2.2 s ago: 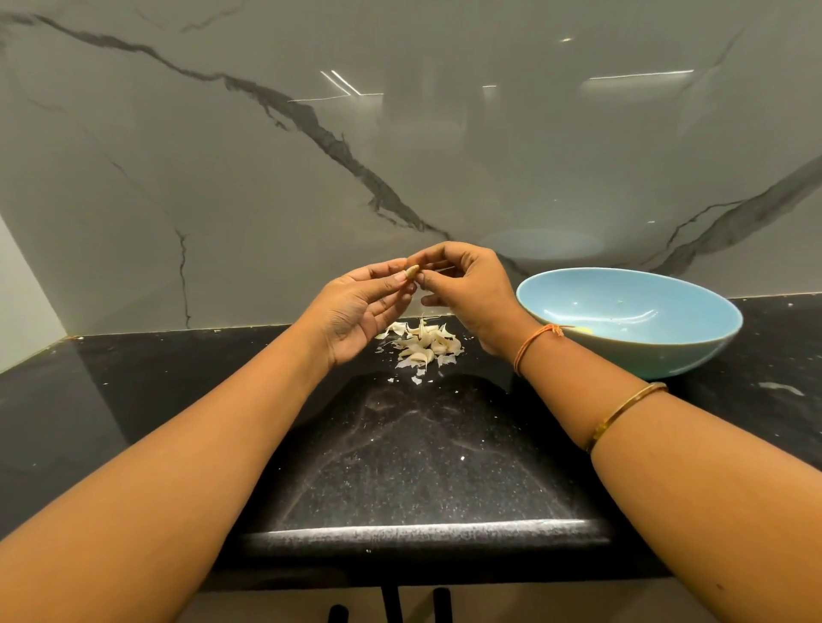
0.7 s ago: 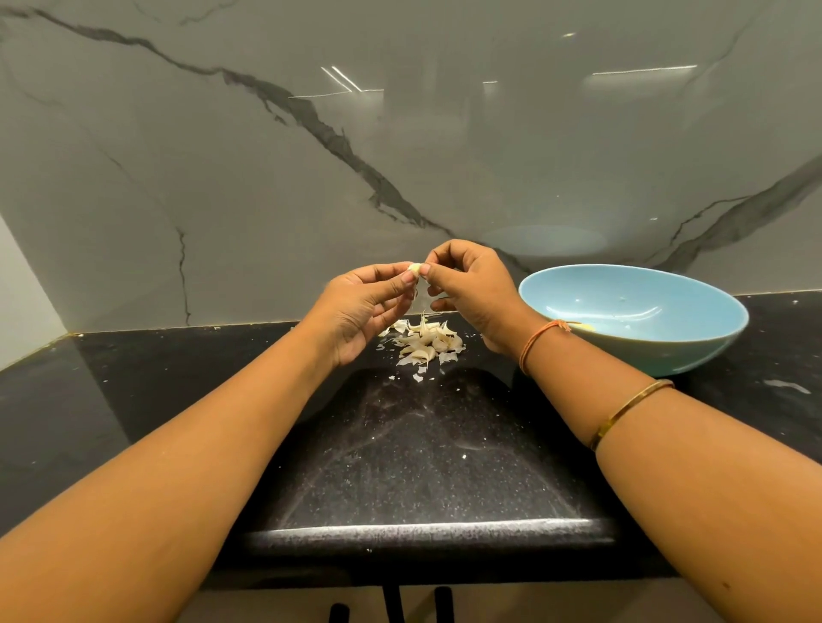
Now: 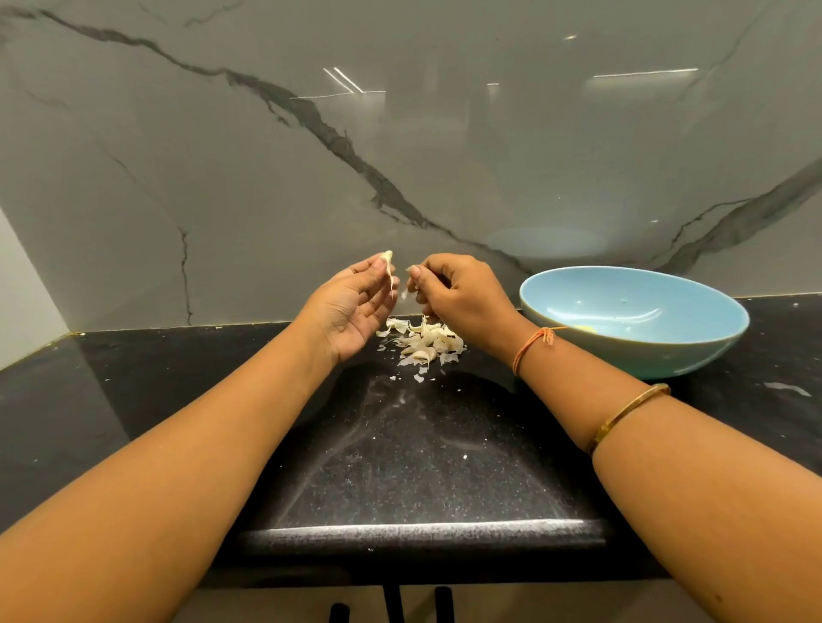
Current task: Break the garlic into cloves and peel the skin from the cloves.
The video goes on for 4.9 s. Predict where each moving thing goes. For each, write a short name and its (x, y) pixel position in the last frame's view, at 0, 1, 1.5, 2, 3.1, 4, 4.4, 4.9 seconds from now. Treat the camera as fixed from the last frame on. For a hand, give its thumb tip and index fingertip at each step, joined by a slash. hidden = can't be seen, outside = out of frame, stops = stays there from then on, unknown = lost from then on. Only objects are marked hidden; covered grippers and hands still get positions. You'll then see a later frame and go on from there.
small pale garlic clove: (387, 259) (413, 267) (392, 257) (399, 266) (427, 279) (424, 275) (417, 273) (395, 271)
left hand: (388, 263)/(391, 258) (411, 274)/(417, 266) (392, 262)/(398, 256) (395, 271)/(402, 262) (417, 283)/(417, 271) (414, 262)/(419, 288) (408, 259)/(415, 280) (396, 265)/(405, 276)
right hand: (412, 274)/(413, 288) (419, 265)/(420, 268) (398, 294)/(404, 298) (414, 270)/(417, 286) (431, 256)/(430, 281) (426, 256)/(437, 291) (421, 257)/(444, 288) (404, 271)/(409, 278)

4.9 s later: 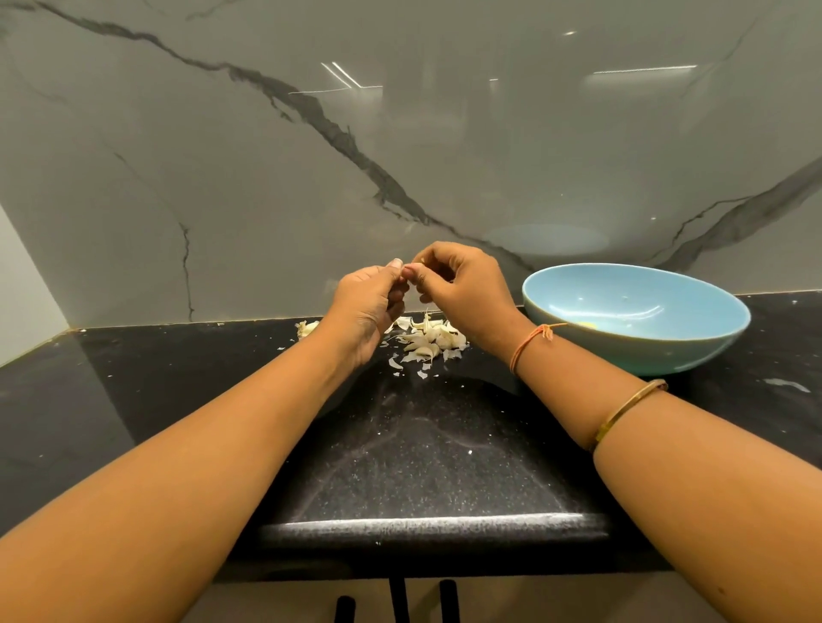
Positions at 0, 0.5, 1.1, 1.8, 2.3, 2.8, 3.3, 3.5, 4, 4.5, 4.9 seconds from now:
small pale garlic clove: (398, 267) (418, 264) (417, 266) (414, 266) (421, 269) (436, 264) (429, 265) (422, 264) (425, 263) (433, 270) (425, 263)
left hand: (399, 261)/(409, 272) (397, 260)/(410, 254) (414, 270)/(416, 270) (411, 272)/(414, 271) (417, 271)/(413, 264) (428, 270)/(429, 255) (421, 270)/(414, 250) (419, 267)/(410, 250) (417, 267)/(410, 249) (425, 268)/(418, 249) (410, 259)/(402, 247)
right hand: (407, 268)/(411, 274) (420, 270)/(410, 258) (420, 270)/(415, 267) (418, 271)/(411, 268) (422, 258)/(420, 265) (435, 241)/(435, 260) (449, 218)/(439, 268) (427, 247)/(431, 264) (426, 237)/(427, 258) (437, 246)/(438, 273) (428, 240)/(419, 267)

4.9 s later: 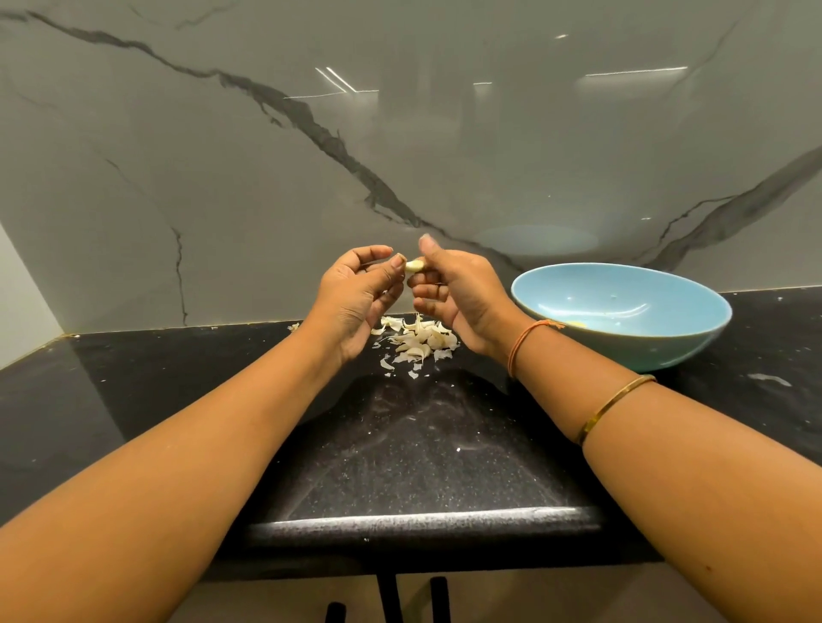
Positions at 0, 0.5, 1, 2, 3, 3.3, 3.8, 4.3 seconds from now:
small pale garlic clove: (415, 265) (415, 263) (407, 271) (405, 263) (406, 264) (409, 267) (406, 267) (401, 274)
left hand: (401, 261)/(393, 249) (404, 270)/(402, 252) (409, 272)/(397, 255) (402, 263)/(406, 273) (402, 267)/(406, 273) (407, 270)/(407, 276) (407, 267)/(401, 273) (396, 252)/(396, 282)
right hand: (418, 242)/(409, 269) (424, 260)/(412, 255) (412, 267)/(404, 268) (410, 274)/(404, 267) (411, 273)/(406, 270) (413, 273)/(408, 271) (406, 277)/(399, 272) (404, 273)/(394, 272)

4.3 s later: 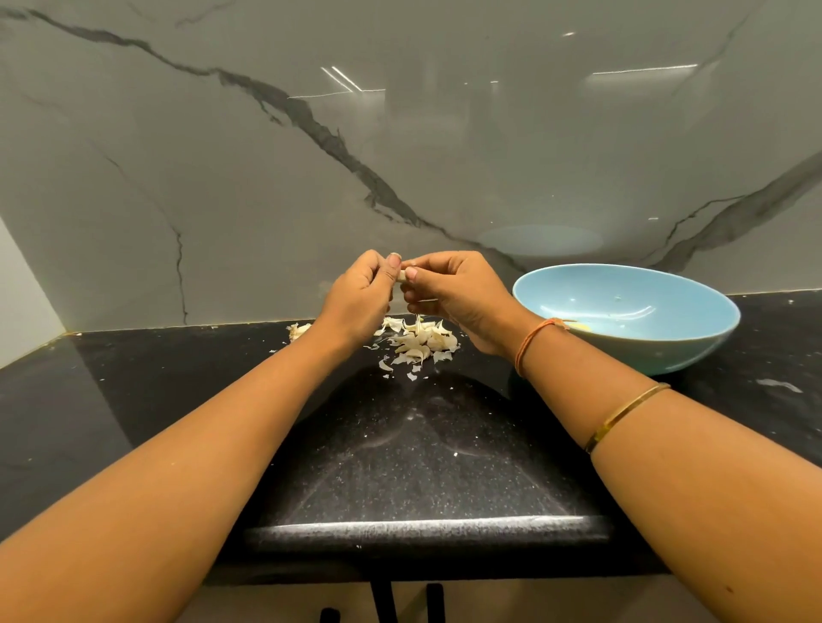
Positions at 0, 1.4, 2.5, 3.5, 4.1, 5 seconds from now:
left hand: (396, 253)/(396, 283) (407, 261)/(401, 253) (391, 266)/(373, 224) (372, 246)/(384, 275) (391, 248)/(388, 291) (391, 250)/(400, 289)
right hand: (404, 273)/(394, 273) (416, 265)/(412, 260) (403, 294)/(399, 264) (411, 275)/(397, 274) (421, 238)/(410, 283) (404, 261)/(405, 288)

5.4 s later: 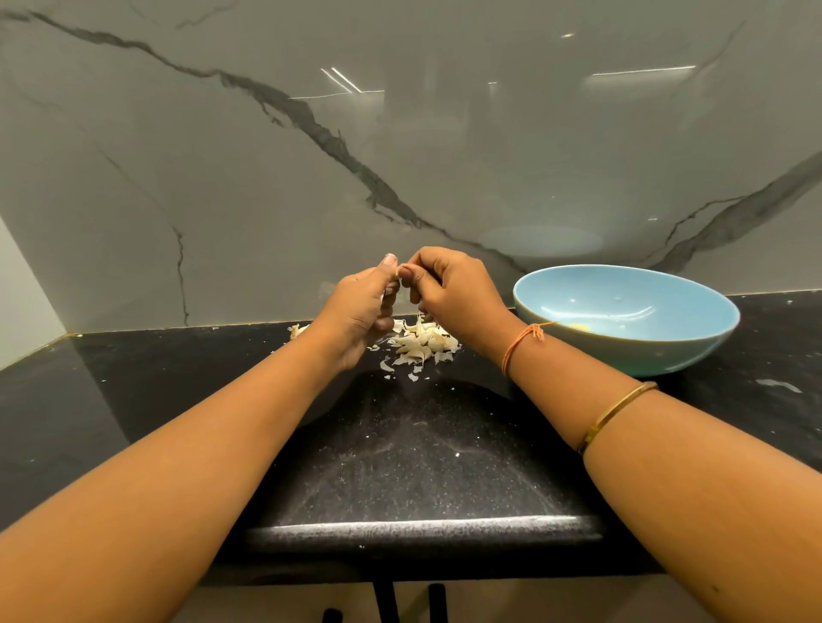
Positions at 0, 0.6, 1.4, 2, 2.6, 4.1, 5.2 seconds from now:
left hand: (393, 254)/(403, 283) (391, 249)/(394, 286) (387, 252)/(388, 291) (395, 258)/(400, 283) (373, 253)/(376, 281) (392, 259)/(402, 283) (380, 283)/(388, 277)
right hand: (405, 264)/(403, 283) (402, 268)/(404, 278) (410, 247)/(406, 277) (405, 260)/(403, 286) (408, 273)/(404, 263) (403, 263)/(412, 297) (399, 287)/(418, 283)

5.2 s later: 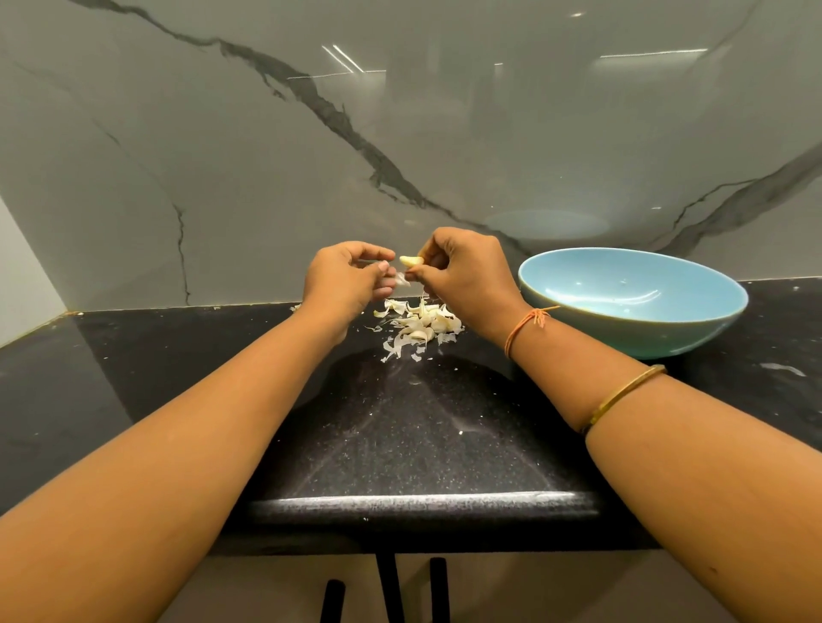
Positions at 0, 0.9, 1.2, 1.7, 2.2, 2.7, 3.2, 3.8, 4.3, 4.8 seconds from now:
small pale garlic clove: (411, 261) (413, 251) (410, 258) (400, 252) (408, 252) (407, 251) (384, 253) (408, 268) (426, 266) (408, 263)
left hand: (384, 263)/(392, 258) (404, 252)/(404, 245) (411, 250)/(412, 257) (394, 240)/(402, 243) (404, 246)/(412, 243) (403, 240)/(410, 244) (383, 233)/(389, 246) (406, 257)/(397, 246) (394, 241)/(389, 238) (401, 247)/(397, 239)
right hand: (403, 267)/(422, 264) (413, 258)/(412, 262) (410, 264)/(426, 281) (416, 265)/(415, 251) (409, 251)/(414, 248) (410, 252)/(416, 252) (407, 267)/(417, 278) (396, 272)/(410, 261) (419, 265)/(422, 245) (402, 267)/(396, 249)

